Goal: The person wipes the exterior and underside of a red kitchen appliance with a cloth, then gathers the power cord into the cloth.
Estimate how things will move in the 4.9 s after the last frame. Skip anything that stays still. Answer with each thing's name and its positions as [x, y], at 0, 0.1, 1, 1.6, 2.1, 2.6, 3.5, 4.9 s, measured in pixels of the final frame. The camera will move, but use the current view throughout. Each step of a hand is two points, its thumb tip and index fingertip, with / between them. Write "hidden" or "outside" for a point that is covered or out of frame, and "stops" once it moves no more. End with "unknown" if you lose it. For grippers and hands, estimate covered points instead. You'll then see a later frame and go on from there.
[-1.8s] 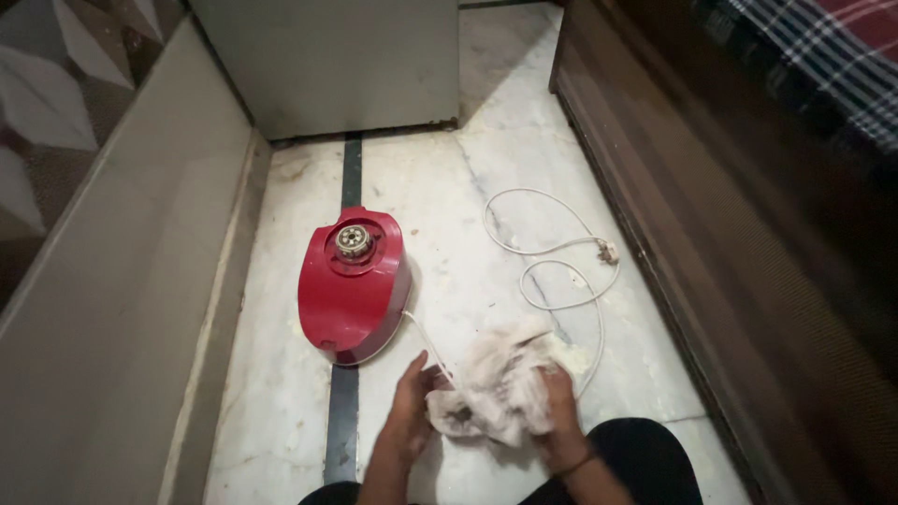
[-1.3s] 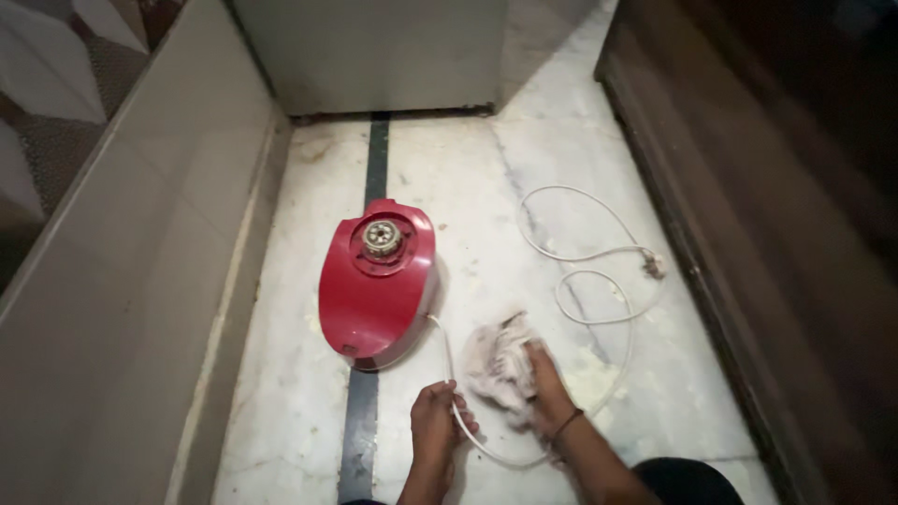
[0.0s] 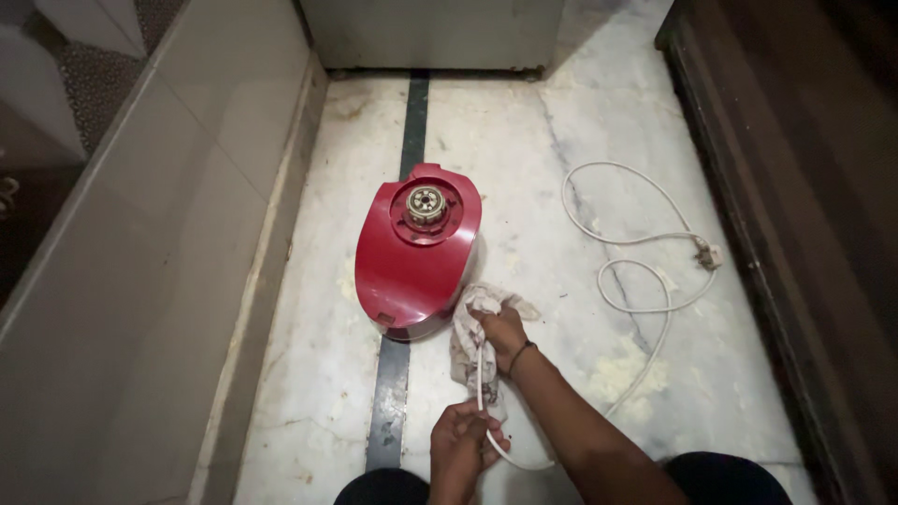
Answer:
stained white cloth: [480, 334] [479, 342] [479, 377] [532, 414] [548, 374] [536, 331] [546, 312] [566, 321]
white power cord with plug: [664, 302] [664, 302] [657, 311] [669, 314] [672, 313] [658, 371] [618, 354] [580, 348]
left hand: [485, 419]/[483, 411] [486, 423]/[480, 410] [473, 435]/[465, 431] [473, 338]/[482, 335] [462, 314]/[487, 311] [416, 265]/[438, 281] [418, 255]/[430, 262] [451, 249]/[457, 252]
right hand: [469, 311]/[465, 316] [469, 326]/[465, 324] [469, 349]/[463, 339] [532, 416]/[516, 392] [561, 384]/[536, 364] [548, 343]/[524, 328] [542, 327]/[522, 292] [571, 340]/[551, 305]

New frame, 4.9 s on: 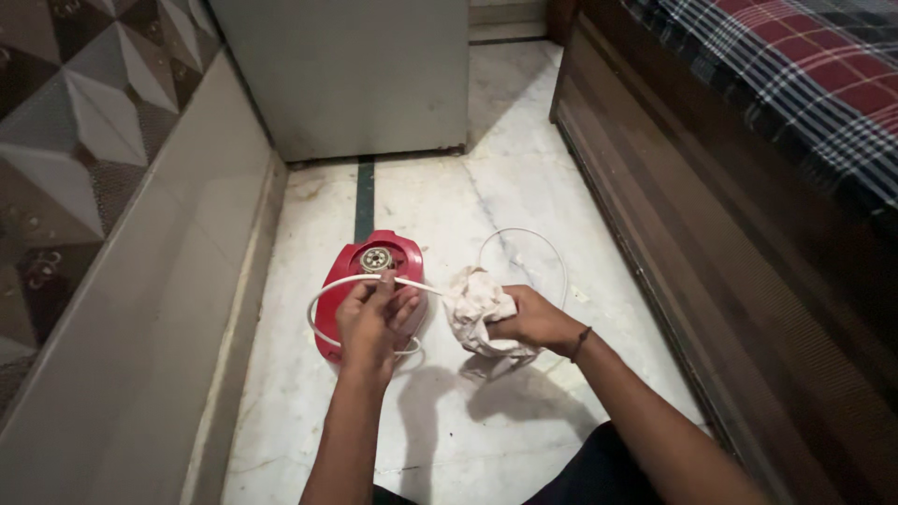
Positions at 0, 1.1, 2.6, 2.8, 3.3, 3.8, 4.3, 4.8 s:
stained white cloth: [481, 320] [448, 293] [461, 305] [492, 324] [462, 307] [444, 287] [463, 300] [494, 320]
white power cord with plug: [491, 337] [459, 319] [433, 269] [439, 275] [419, 260] [387, 249] [403, 251] [396, 256]
left hand: [388, 274]/[394, 277] [403, 263]/[409, 267] [378, 247]/[388, 252] [333, 244]/[344, 245] [352, 245]/[360, 242] [396, 244]/[407, 247] [349, 246]/[356, 243] [300, 238]/[308, 237]
right hand: [486, 332]/[471, 311] [457, 308]/[447, 290] [473, 312]/[463, 296] [498, 320]/[479, 305] [470, 311]/[460, 296] [451, 295]/[443, 278] [467, 295]/[464, 286] [496, 315]/[483, 299]

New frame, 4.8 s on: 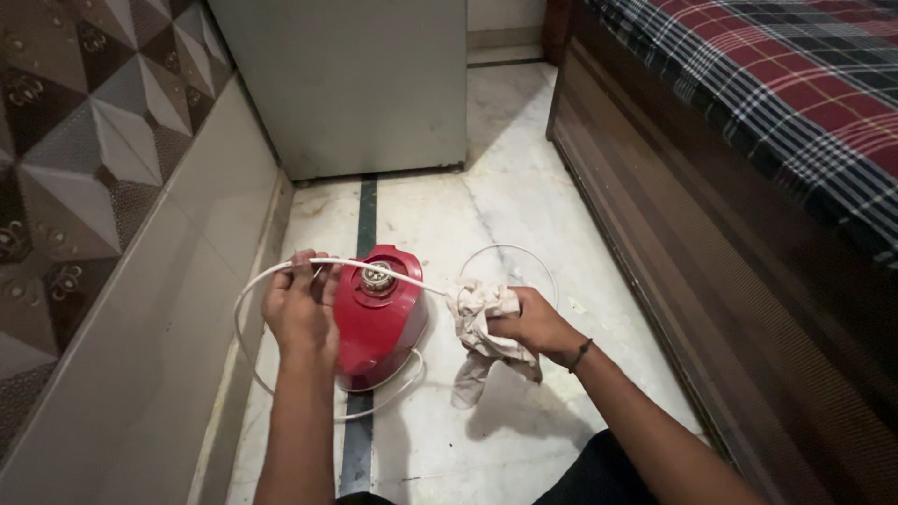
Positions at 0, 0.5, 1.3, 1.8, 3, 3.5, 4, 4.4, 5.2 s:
stained white cloth: [487, 332] [453, 314] [448, 309] [490, 333] [488, 337] [448, 338] [499, 405] [478, 391] [470, 397]
white power cord with plug: [393, 272] [382, 260] [358, 254] [322, 231] [278, 238] [291, 252] [211, 197] [376, 263] [342, 271]
left hand: [302, 256]/[309, 255] [332, 259]/[337, 256] [398, 256]/[398, 256] [297, 228]/[300, 230] [265, 237]/[262, 239] [414, 253]/[413, 246] [247, 196]/[242, 195] [403, 284]/[410, 282] [370, 265]/[389, 268]
right hand: [489, 327]/[476, 312] [456, 318]/[448, 303] [461, 308]/[450, 294] [491, 324]/[477, 313] [495, 331]/[478, 314] [460, 322]/[442, 309] [501, 389]/[482, 370] [483, 361]/[466, 349] [485, 341]/[450, 346]

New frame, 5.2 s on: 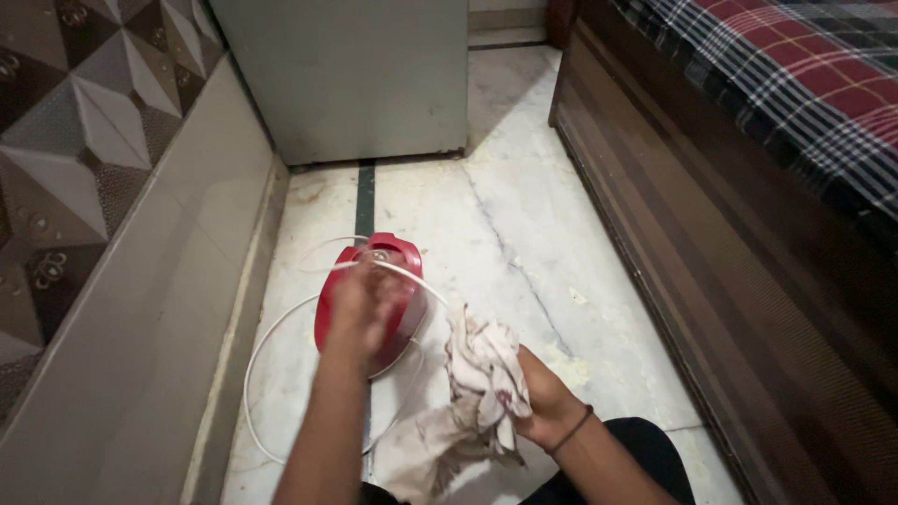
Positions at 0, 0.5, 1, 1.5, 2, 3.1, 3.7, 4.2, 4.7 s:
stained white cloth: [471, 394] [475, 372] [511, 402] [467, 326] [446, 336] [547, 263] [460, 301] [536, 339] [523, 341]
white power cord with plug: [337, 260] [322, 243] [283, 290] [300, 299] [290, 315] [309, 278] [308, 284] [311, 282] [295, 274]
left hand: [367, 252]/[387, 255] [400, 232]/[411, 237] [300, 262]/[317, 269] [446, 253]/[459, 261] [383, 218]/[390, 224] [446, 320]/[436, 299] [428, 328]/[423, 311] [372, 345]/[348, 331] [324, 322]/[304, 319]
right hand: [488, 336]/[451, 341] [490, 339]/[460, 339] [528, 366]/[494, 362] [475, 279]/[448, 275] [453, 306]/[429, 303] [535, 263]/[543, 258] [451, 331]/[443, 302] [519, 317]/[533, 309] [436, 347]/[449, 337]

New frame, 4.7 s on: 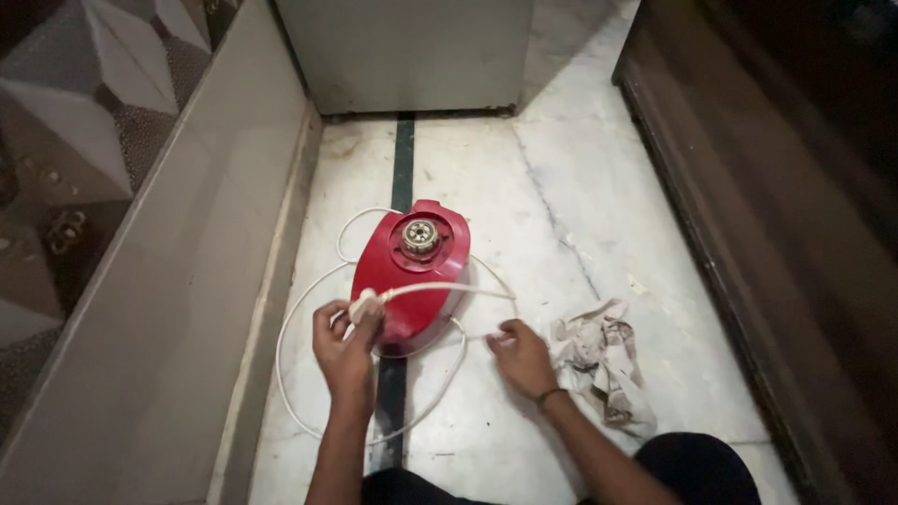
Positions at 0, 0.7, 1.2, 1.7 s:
red mixer base: [410, 276] [447, 278] [473, 276] [472, 277]
white power cord with plug: [342, 252] [351, 249] [369, 262] [376, 265]
left hand: [373, 310]/[350, 304] [261, 273]/[254, 293] [332, 301]/[283, 304] [439, 225]/[435, 219]
right hand: [490, 340]/[502, 328] [467, 295]/[477, 272] [542, 294]/[550, 282] [542, 349]/[539, 363]

